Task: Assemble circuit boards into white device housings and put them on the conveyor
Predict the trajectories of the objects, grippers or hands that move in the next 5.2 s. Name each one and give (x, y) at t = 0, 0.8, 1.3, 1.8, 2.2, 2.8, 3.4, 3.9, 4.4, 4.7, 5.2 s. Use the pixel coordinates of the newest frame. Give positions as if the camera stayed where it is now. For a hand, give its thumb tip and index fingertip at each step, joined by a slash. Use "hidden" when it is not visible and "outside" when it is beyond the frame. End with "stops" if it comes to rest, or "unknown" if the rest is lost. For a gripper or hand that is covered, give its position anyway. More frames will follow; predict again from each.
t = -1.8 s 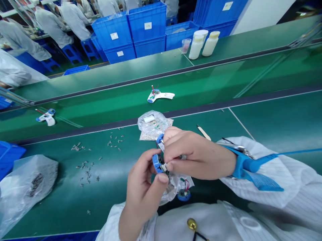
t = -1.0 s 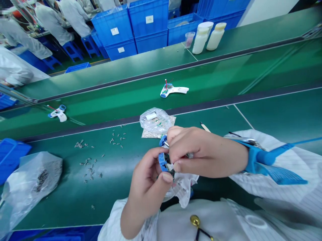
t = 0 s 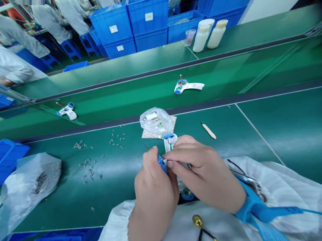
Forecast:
white housing with circuit board: (170, 155) (178, 158) (177, 160) (179, 162) (178, 159) (180, 163) (221, 62) stops
white housing with circuit board: (188, 86) (188, 86) (188, 86) (188, 86) (188, 86) (188, 86) (188, 86) (256, 54) (228, 79) (188, 140) (182, 156)
left hand: (162, 166)/(156, 147) (171, 166)/(162, 147) (178, 173)/(171, 149) (186, 180)/(174, 156) (194, 180)/(181, 155) (194, 181)/(180, 158) unknown
right hand: (172, 157)/(170, 175) (177, 156)/(167, 162) (179, 156)/(180, 171) (185, 161)/(187, 176) (185, 159)/(191, 176) (188, 164)/(198, 178) (208, 64)/(210, 62) (240, 73)/(245, 72) (208, 100)/(204, 107) (209, 170)/(189, 174) (190, 140)/(179, 159)

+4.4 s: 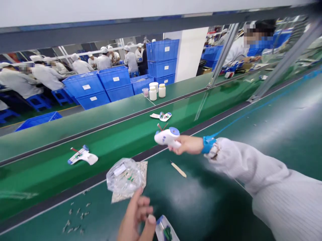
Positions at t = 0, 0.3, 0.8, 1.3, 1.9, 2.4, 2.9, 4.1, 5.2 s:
white housing with circuit board: (168, 137) (156, 204) (150, 239) outside outside outside outside outside (178, 115)
white housing with circuit board: (84, 156) (84, 156) (84, 156) (84, 156) (84, 156) (84, 156) (84, 156) (84, 156) (150, 127)
left hand: (147, 206)/(143, 189) (144, 221)/(144, 195) outside/(122, 218) outside/(125, 232) outside/(121, 225) outside/(121, 223) (136, 229)/(132, 216) outside/(134, 210) outside/(168, 220)
right hand: (167, 145)/(167, 150) outside (154, 206)/(154, 234) outside (125, 240)/outside outside (133, 211)/(140, 220) (141, 224)/outside (154, 126)/(155, 123)

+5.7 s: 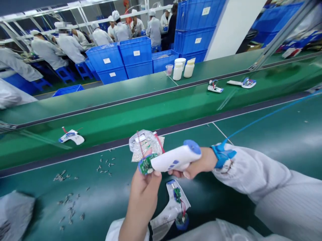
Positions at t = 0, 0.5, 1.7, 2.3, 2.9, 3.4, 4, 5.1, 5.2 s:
white housing with circuit board: (174, 159) (168, 181) (164, 194) (159, 196) (162, 201) (163, 201) (165, 195) (197, 95) (197, 95)
white housing with circuit board: (72, 137) (72, 137) (72, 137) (72, 137) (72, 137) (72, 137) (72, 137) (136, 120) (138, 120)
left hand: (157, 166)/(151, 149) (146, 179)/(149, 168) (162, 193)/(156, 176) (144, 179)/(146, 166) (149, 185)/(154, 172) (153, 185)/(157, 173) (169, 194)/(155, 171) (167, 197)/(164, 174) (159, 190)/(159, 173)
right hand: (180, 175)/(170, 170) (180, 186)/(167, 181) (153, 173)/(158, 181) (157, 177)/(166, 190) (162, 179)/(178, 195) (164, 179)/(182, 189) (167, 184)/(188, 191) (140, 122)/(142, 119) (140, 122)/(141, 119)

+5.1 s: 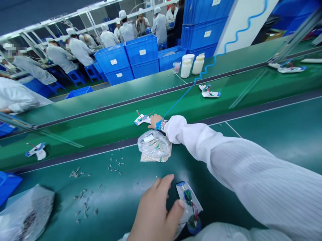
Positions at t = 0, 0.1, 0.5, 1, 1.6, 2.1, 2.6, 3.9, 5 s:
white housing with circuit board: (143, 119) (145, 119) (151, 169) (158, 172) (158, 156) (163, 190) (166, 194) (176, 209) (175, 203)
left hand: (178, 198)/(174, 175) (170, 190)/(169, 173) (153, 171)/(155, 162) (162, 182)/(171, 172) (144, 168)/(139, 158) (161, 184)/(154, 168) (148, 177)/(147, 165) (170, 196)/(167, 172) (181, 206)/(169, 178)
right hand: (148, 121)/(150, 118) (147, 121)/(149, 118) (155, 150)/(154, 151) (165, 153)/(162, 152) (174, 162)/(170, 156) (158, 179)/(163, 188) (168, 171)/(158, 173) (178, 187)/(200, 192) (183, 195)/(205, 202)

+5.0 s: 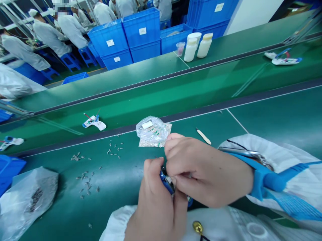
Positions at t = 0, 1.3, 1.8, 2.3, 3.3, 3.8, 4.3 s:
white housing with circuit board: (169, 179) (233, 84) stops
white housing with circuit board: hidden (185, 164) (186, 152) (173, 183) (120, 190) (119, 176) (133, 166)
left hand: (175, 185)/(165, 160) (165, 173)/(170, 163) (180, 184)/(172, 167) (165, 202)/(163, 187) (133, 200)/(131, 198) (135, 177)/(129, 177) (147, 178)/(144, 174)
right hand: (178, 174)/(198, 180) (204, 146)/(178, 157) (219, 162)/(188, 148) (172, 170)/(167, 178) (129, 162)/(130, 156) (141, 162)/(137, 161) (149, 179)/(134, 175)

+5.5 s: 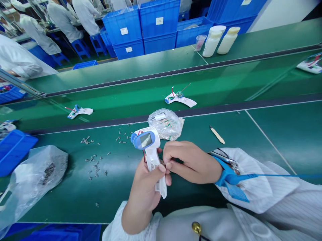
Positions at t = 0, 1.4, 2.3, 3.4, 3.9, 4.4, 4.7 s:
white housing with circuit board: (151, 153) (156, 146) (170, 147) (218, 153) (233, 69) stops
white housing with circuit board: (180, 99) (180, 99) (180, 99) (180, 99) (180, 99) (245, 80) (199, 147)
left hand: (167, 163)/(161, 153) (175, 171)/(164, 141) (186, 167)/(183, 168) (206, 190)/(202, 201) (200, 167)/(196, 158) (191, 142)/(189, 140) (180, 144)/(183, 133)
right hand: (165, 162)/(170, 169) (171, 154)/(172, 159) (176, 137)/(176, 142) unknown

